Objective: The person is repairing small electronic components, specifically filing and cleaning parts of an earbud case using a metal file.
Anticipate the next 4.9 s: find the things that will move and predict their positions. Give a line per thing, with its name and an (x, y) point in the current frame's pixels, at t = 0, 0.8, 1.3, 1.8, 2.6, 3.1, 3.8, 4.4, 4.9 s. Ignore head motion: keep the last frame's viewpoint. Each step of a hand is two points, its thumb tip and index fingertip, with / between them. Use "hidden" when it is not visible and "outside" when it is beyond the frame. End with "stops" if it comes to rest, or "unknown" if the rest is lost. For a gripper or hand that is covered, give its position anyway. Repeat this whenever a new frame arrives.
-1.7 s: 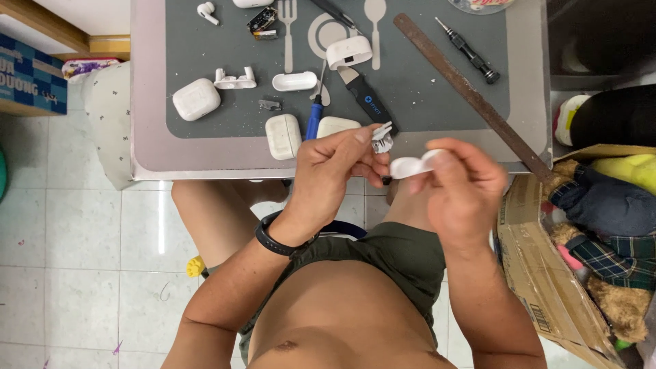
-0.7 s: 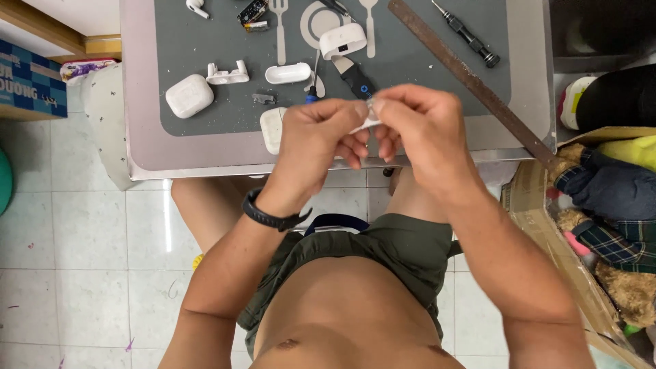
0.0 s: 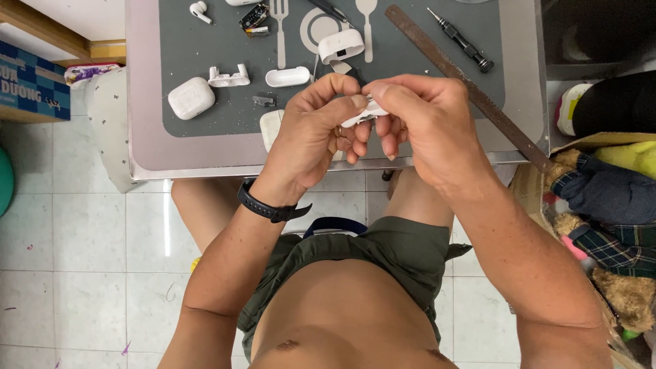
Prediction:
small white earbud case part with metal hinge: (367, 107) (362, 108) (359, 98) (346, 95) (380, 108) (416, 131) (472, 128) (486, 130) (540, 131)
white two-hollow lid insert: (365, 116) (360, 116) (358, 113) (430, 108) (436, 111) stops
long rusty metal file blade: (468, 88) (468, 88) (468, 88) (468, 88) (468, 88) (468, 88) (453, 92) (529, 95) (598, 135)
left hand: (366, 100)/(359, 105) (360, 99)/(357, 101) (349, 96)/(357, 102) (335, 95)/(348, 83) (378, 123)/(379, 103) (418, 142)/(418, 122) (475, 137)/(477, 115) (491, 137)/(497, 125) (536, 135)/(543, 126)
right hand: (378, 92)/(361, 103) (372, 91)/(365, 105) (373, 96)/(362, 88) (458, 106)/(452, 102) (391, 131)/(398, 115) (435, 138)/(427, 140) (532, 158)/(500, 117) (571, 186)/(574, 154) (550, 194)/(573, 173)

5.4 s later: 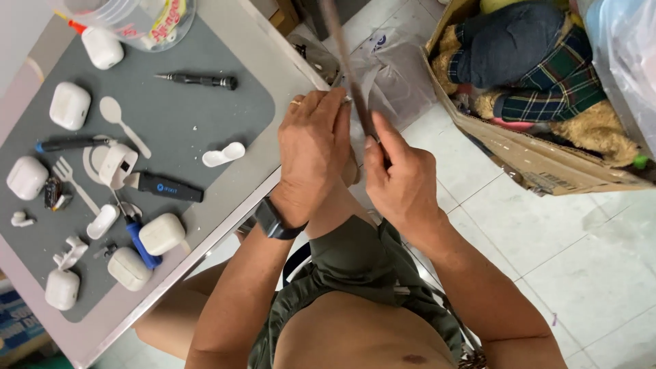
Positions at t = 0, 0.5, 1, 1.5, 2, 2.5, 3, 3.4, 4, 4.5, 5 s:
small white earbud case part with metal hinge: (347, 98) (340, 100) (342, 110) (314, 107) (314, 119) (319, 116) (323, 113) (327, 110) (308, 114) (273, 108) (298, 134)
long rusty metal file blade: (351, 72) (339, 63) (331, 58) (342, 48) (252, 73) (274, 69) (290, 72) (360, 103) (214, 74) (405, 124) (208, 92)
left hand: (342, 106)/(343, 94) (335, 106)/(337, 93) (341, 113)/(342, 111) (319, 116)/(321, 115) (310, 129)/(309, 135) (315, 133)/(316, 140) (342, 150)/(346, 160) (322, 124)/(325, 136) (309, 123)/(309, 134) (278, 118)/(276, 137) (289, 143)/(297, 156)
right hand: (376, 144)/(373, 117) (368, 142)/(370, 115) (360, 135)/(359, 115) (377, 134)/(367, 115) (339, 156)/(331, 137) (345, 160)/(335, 145) (360, 166)/(351, 149) (384, 185)/(380, 174) (361, 166)/(345, 148) (427, 195)/(431, 186) (336, 177)/(327, 158)

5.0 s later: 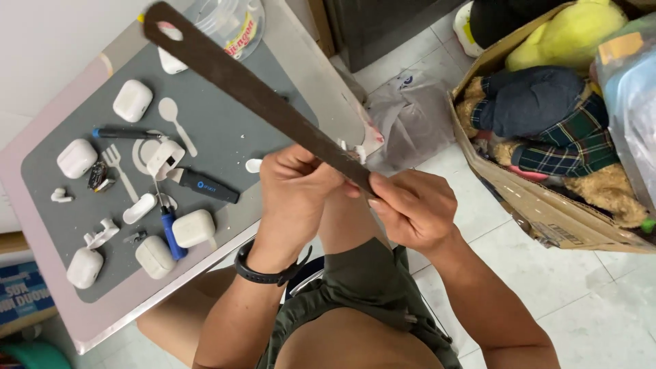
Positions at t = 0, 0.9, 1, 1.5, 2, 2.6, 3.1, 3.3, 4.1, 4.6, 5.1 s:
small white earbud case part with metal hinge: (354, 153) (345, 161) (345, 159) (275, 128) (333, 163) (328, 153) (336, 161) (330, 161) (340, 169) (344, 168) (361, 179)
long rusty metal file blade: (272, 106) (257, 120) (249, 110) (245, 106) (242, 102) (274, 113) (256, 105) (256, 115) (265, 121) (304, 139) (242, 80)
left hand: (343, 159)/(351, 172) (346, 168)/(344, 175) (343, 168)/(341, 173) (282, 139)/(286, 150) (329, 169)/(329, 182) (320, 160)/(319, 178) (328, 168)/(327, 182) (323, 171)/(321, 189) (341, 178)/(336, 201) (350, 180)/(343, 206) (347, 188)/(345, 204)
right hand: (376, 196)/(372, 177) (373, 200)/(364, 187) (372, 200)/(361, 184) (419, 206)/(414, 198) (355, 198)/(346, 183) (371, 203)/(361, 187) (370, 206)/(360, 188) (370, 212)/(360, 197) (372, 217)/(369, 208) (372, 220)/(371, 208) (368, 201)/(362, 188)

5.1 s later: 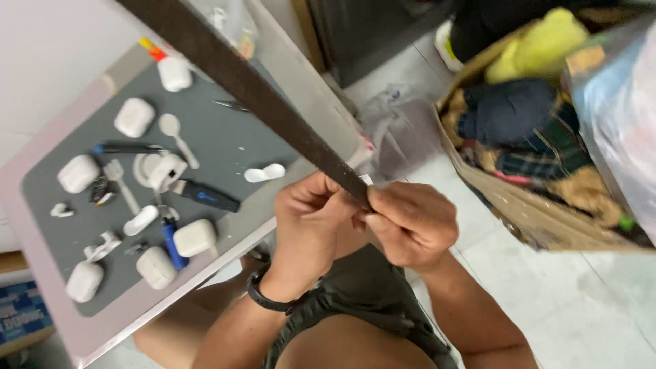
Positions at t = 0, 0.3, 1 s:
small white earbud case part with metal hinge: (365, 180) (353, 171) (357, 163)
long rusty metal file blade: (256, 94) (450, 113) (342, 103)
left hand: (352, 189)/(352, 204) (349, 179)/(346, 191) (356, 166)/(356, 179)
right hand: (371, 203)/(366, 190) (425, 195)/(423, 200) (381, 183)/(377, 179)

